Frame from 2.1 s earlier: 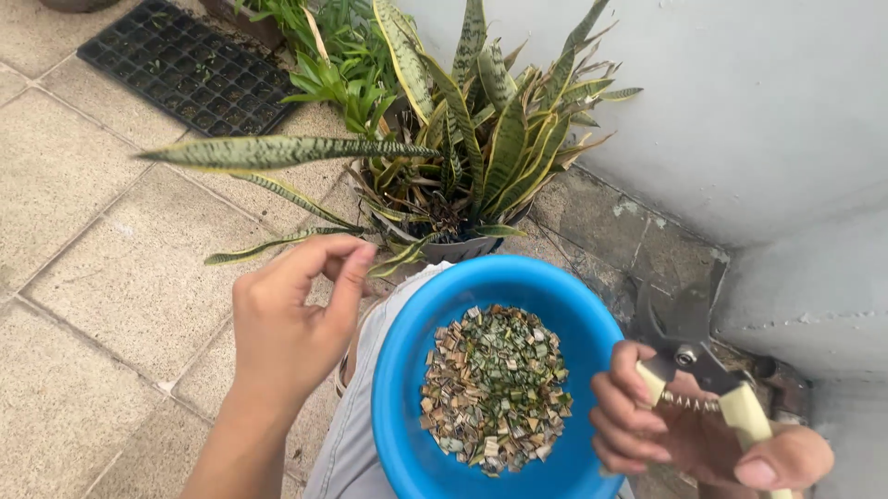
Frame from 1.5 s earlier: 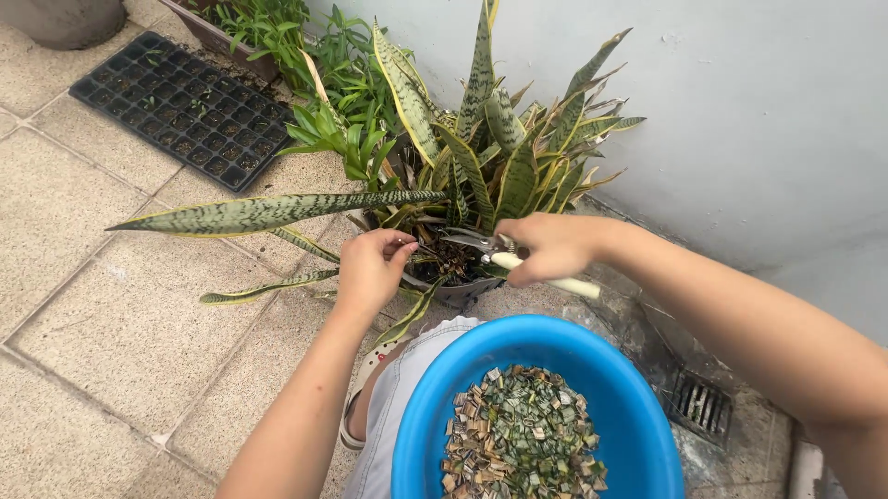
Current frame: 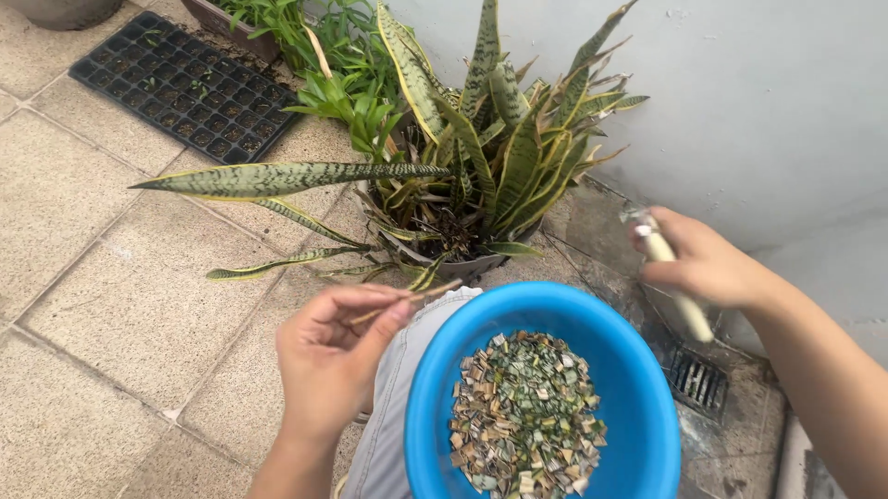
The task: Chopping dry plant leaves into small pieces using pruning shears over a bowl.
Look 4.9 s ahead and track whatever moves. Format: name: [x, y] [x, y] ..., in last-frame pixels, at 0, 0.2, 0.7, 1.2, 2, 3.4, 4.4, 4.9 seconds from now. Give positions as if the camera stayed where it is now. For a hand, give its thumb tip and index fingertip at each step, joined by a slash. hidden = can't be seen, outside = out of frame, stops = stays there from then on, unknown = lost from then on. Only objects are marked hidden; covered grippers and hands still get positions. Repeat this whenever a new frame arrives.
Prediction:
cream-handled pruning shears: [660, 259] [762, 389] [623, 445] [600, 455] [596, 464] [590, 459] [604, 472] [590, 457]
thin dry brown leaf stalk: [405, 301] [514, 369] [534, 393] [518, 385] [519, 376] [526, 396] [526, 380] [549, 395]
left hand: [396, 309]/[391, 295] [495, 377]/[492, 357] [532, 398]/[530, 383] [512, 387]/[511, 376] [514, 379]/[514, 368] [540, 397]/[537, 389] [512, 372]/[498, 387] [539, 388]/[525, 401]
right hand: [636, 277]/[637, 241] [789, 469]/[695, 389] outside/[580, 449] outside/[569, 459] outside/[560, 466] outside/[551, 461] outside/[549, 455] outside/[548, 453]

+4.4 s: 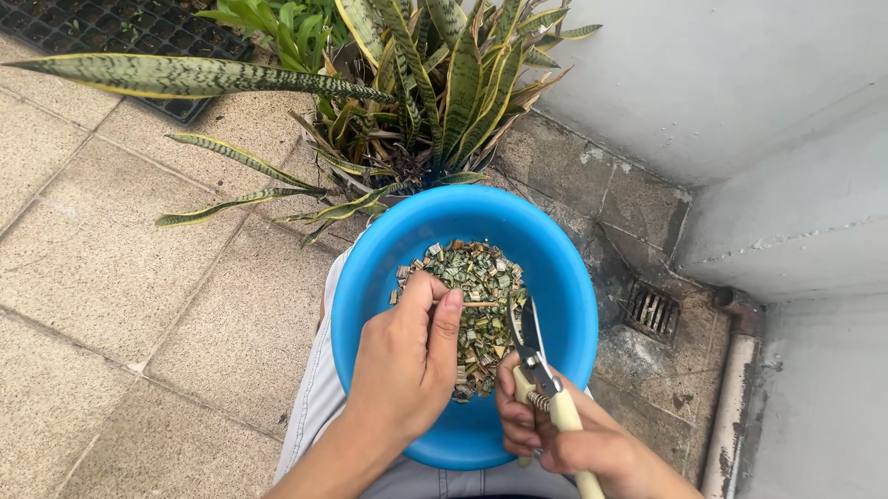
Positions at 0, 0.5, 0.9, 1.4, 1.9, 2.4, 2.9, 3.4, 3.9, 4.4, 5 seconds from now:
cream-handled pruning shears: [549, 392] [536, 379] [532, 378] [534, 378] [541, 388] [555, 390] [544, 379] [550, 380] [553, 369] [574, 406] [552, 386]
thin dry brown leaf stalk: [472, 305] [494, 319] [481, 317] [500, 329] [500, 312] [501, 321] hidden hidden hidden [498, 323] [508, 331]
left hand: [457, 296]/[445, 313] [484, 312]/[471, 325] [466, 307]/[456, 322] [490, 323]/[475, 342] [490, 318]/[490, 340] [489, 328]/[469, 349] [490, 349]/[471, 348] [504, 354]/[483, 383] [502, 353]/[485, 379] [485, 340]/[469, 364] [493, 341]/[478, 363]
right hand: [564, 463]/[500, 381] [543, 450]/[497, 378] [533, 447]/[507, 382] [525, 440]/[507, 378] [554, 458]/[488, 371] [541, 442]/[525, 354] [543, 408]/[560, 342] [548, 407]/[560, 343] [559, 384]/[564, 342] [587, 475]/[529, 378] [553, 454]/[531, 391]

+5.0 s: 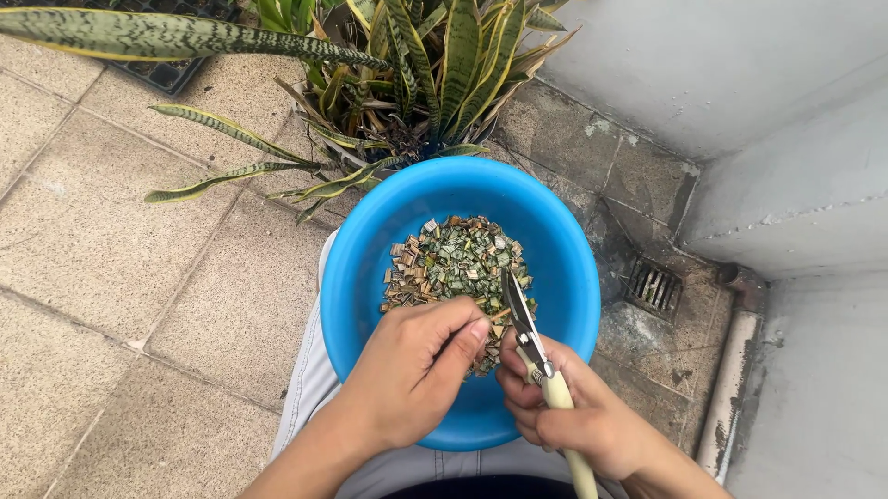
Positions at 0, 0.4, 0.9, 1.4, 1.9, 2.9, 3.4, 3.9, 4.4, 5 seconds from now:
cream-handled pruning shears: [542, 371] [544, 381] [545, 376] [544, 370] [544, 373] [551, 355] [587, 322] [603, 259] [634, 230] [622, 209]
thin dry brown leaf stalk: [498, 316] [499, 315] [495, 291] [505, 312] hidden hidden hidden hidden hidden hidden
left hand: [482, 327]/[467, 349] [486, 318]/[466, 343] [477, 302]/[479, 313] [495, 323]/[494, 325] [490, 317]/[490, 316] [472, 333]/[465, 324] [449, 246]/[467, 229] [443, 74]/[458, 47] [376, 139]/[346, 129] [341, 172]/[343, 150]
right hand: [542, 439]/[521, 376] [555, 451]/[509, 378] [543, 443]/[524, 378] [539, 432]/[525, 373] [553, 443]/[514, 377] [558, 362]/[517, 363] [647, 352]/[523, 308] [656, 327]/[537, 249] [681, 275]/[572, 227] [658, 246]/[561, 204]

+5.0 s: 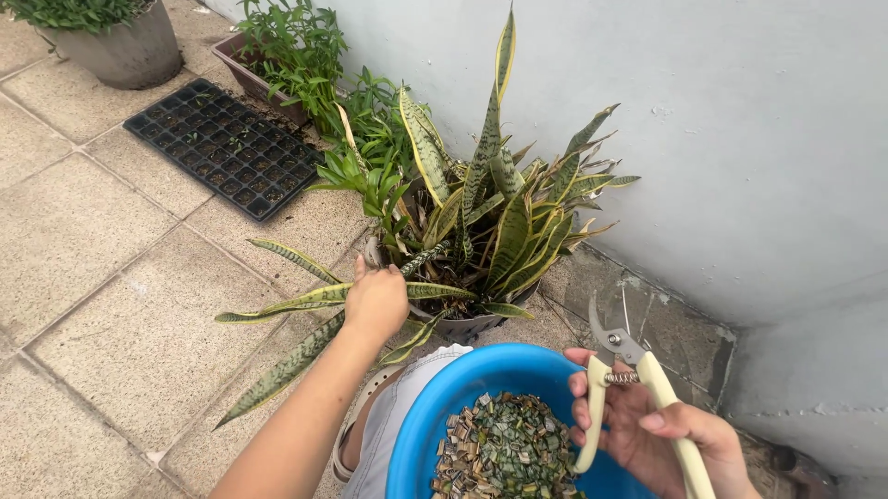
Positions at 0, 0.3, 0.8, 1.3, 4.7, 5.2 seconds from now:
cream-handled pruning shears: [627, 377] [658, 373] [655, 417] [617, 459] [282, 396] [268, 287]
blue plastic bowl of chopped leaves: [511, 444] [511, 444] [511, 444] outside [256, 422] [255, 287]
left hand: [385, 289]/[390, 270] [396, 291]/[408, 275] [405, 415]/[400, 373] [431, 462]/[433, 426] unknown
right hand: [657, 422]/[574, 359] [691, 424]/[616, 355] [641, 452]/[627, 396] [596, 491]/[647, 407] [406, 362]/[377, 315] [378, 279]/[364, 242]

